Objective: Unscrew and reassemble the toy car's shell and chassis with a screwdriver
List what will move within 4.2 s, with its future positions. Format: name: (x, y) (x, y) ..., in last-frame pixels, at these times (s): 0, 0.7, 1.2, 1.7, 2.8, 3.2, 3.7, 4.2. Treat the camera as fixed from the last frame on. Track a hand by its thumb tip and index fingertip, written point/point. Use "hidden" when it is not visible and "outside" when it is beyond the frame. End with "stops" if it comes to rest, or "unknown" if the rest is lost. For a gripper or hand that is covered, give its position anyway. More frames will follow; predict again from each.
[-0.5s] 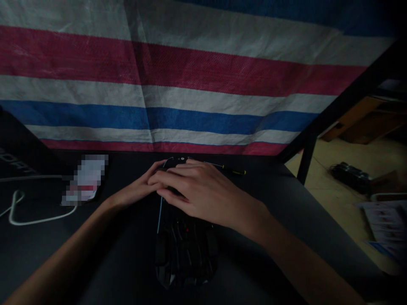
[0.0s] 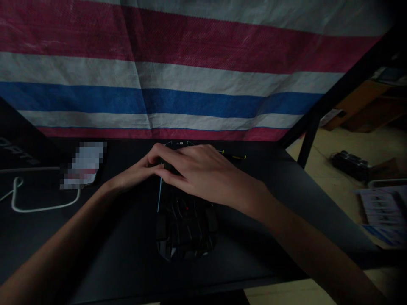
black-handled screwdriver: hidden (154, 156) (198, 146) (208, 176) (211, 182) stops
right hand: (161, 172)/(155, 162) (155, 167)/(149, 157) (201, 138)/(198, 138) (199, 169)/(202, 165) (209, 154)/(202, 157) stops

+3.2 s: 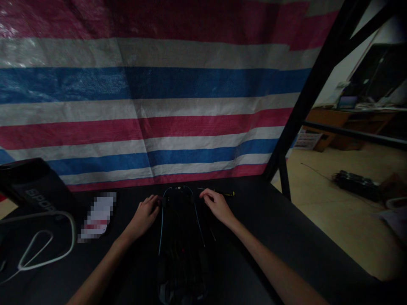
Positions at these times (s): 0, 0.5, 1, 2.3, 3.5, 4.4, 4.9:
black-handled screwdriver: (209, 224) (209, 224) (209, 224) (209, 224) (209, 224) (210, 200) (206, 204)
left hand: (159, 205)/(162, 207) (159, 206)/(163, 207) (159, 208)/(163, 206) (159, 207)/(163, 206) (159, 208)/(164, 205) (174, 212)/(169, 189) (175, 212)/(170, 189)
right hand: (205, 196)/(200, 199) (205, 196)/(200, 199) (205, 196)/(200, 199) (205, 197)/(200, 199) (205, 196)/(201, 200) (206, 197)/(206, 191) (202, 203)/(202, 198)

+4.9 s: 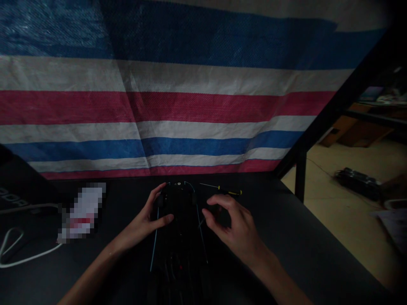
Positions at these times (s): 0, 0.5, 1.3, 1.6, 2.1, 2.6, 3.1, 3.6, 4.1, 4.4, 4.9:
black-handled screwdriver: (213, 213) (214, 221) (217, 212) (218, 213) (218, 215) (218, 215) (208, 210) (205, 213) (208, 211) stops
left hand: (172, 215)/(167, 185) (174, 216)/(169, 185) (174, 214)/(168, 185) (174, 215)/(168, 185) (174, 215)/(169, 186) (174, 215)/(167, 185) (190, 232)/(200, 215) (201, 242)/(208, 232) stops
right hand: (207, 212)/(208, 207) (214, 220)/(207, 218) (214, 211)/(206, 197) (211, 209)/(208, 205) (211, 211)/(211, 210) (213, 212)/(204, 203) (207, 213)/(199, 212) (200, 216)/(191, 213) (207, 214)/(202, 213) (202, 218)/(203, 217) (208, 216)/(205, 218)

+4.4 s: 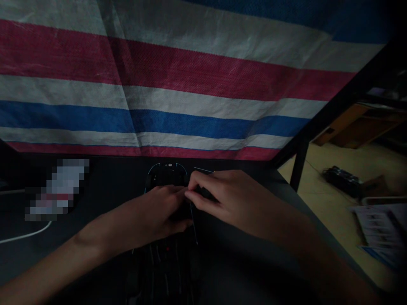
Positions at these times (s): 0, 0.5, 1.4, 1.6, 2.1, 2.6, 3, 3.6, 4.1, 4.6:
black-handled screwdriver: (200, 191) (202, 192) (201, 195) (200, 191) (201, 189) (202, 188) (204, 196) (203, 194) (203, 200) (204, 196)
right hand: (192, 199)/(193, 197) (198, 197)/(195, 198) (200, 200)/(189, 196) (196, 198)/(191, 196) (195, 195)/(194, 194) (196, 194)/(193, 193) (201, 199)/(194, 198) (200, 199)/(193, 198) (199, 203)/(192, 200) (199, 199)/(189, 191)

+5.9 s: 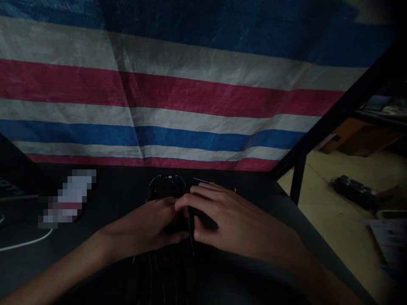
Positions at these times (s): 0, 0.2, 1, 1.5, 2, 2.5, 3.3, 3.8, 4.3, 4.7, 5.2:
black-handled screwdriver: (198, 215) (198, 206) (199, 205) (200, 207) (200, 205) (198, 203) (200, 206) (201, 213) (203, 211) (202, 216) (197, 207)
right hand: (194, 217)/(180, 214) (194, 211)/(187, 211) (194, 210)/(192, 212) (196, 211)/(189, 210) (196, 212)/(188, 207) (194, 211)/(188, 209) (197, 213)/(189, 209) (200, 219)/(188, 213) (206, 219)/(196, 211) (206, 221)/(195, 220) (207, 211)/(192, 216)

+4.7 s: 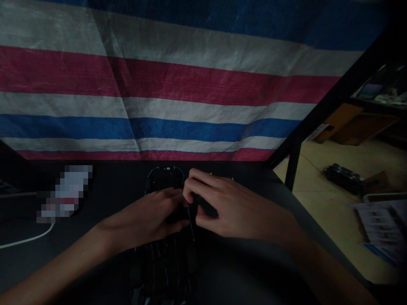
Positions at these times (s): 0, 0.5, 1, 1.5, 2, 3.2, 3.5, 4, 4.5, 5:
black-handled screwdriver: (200, 203) (194, 195) (198, 198) (194, 196) (195, 193) (184, 204) (189, 202) (196, 198) (192, 207) hidden
right hand: (204, 209)/(193, 207) (205, 199)/(190, 203) (207, 202)/(200, 213) (196, 198)/(189, 201) (191, 200)/(182, 195) (181, 193)/(163, 200) (186, 189)/(179, 191) (199, 201)/(188, 206) (199, 203)/(185, 220) (185, 190)/(170, 191)

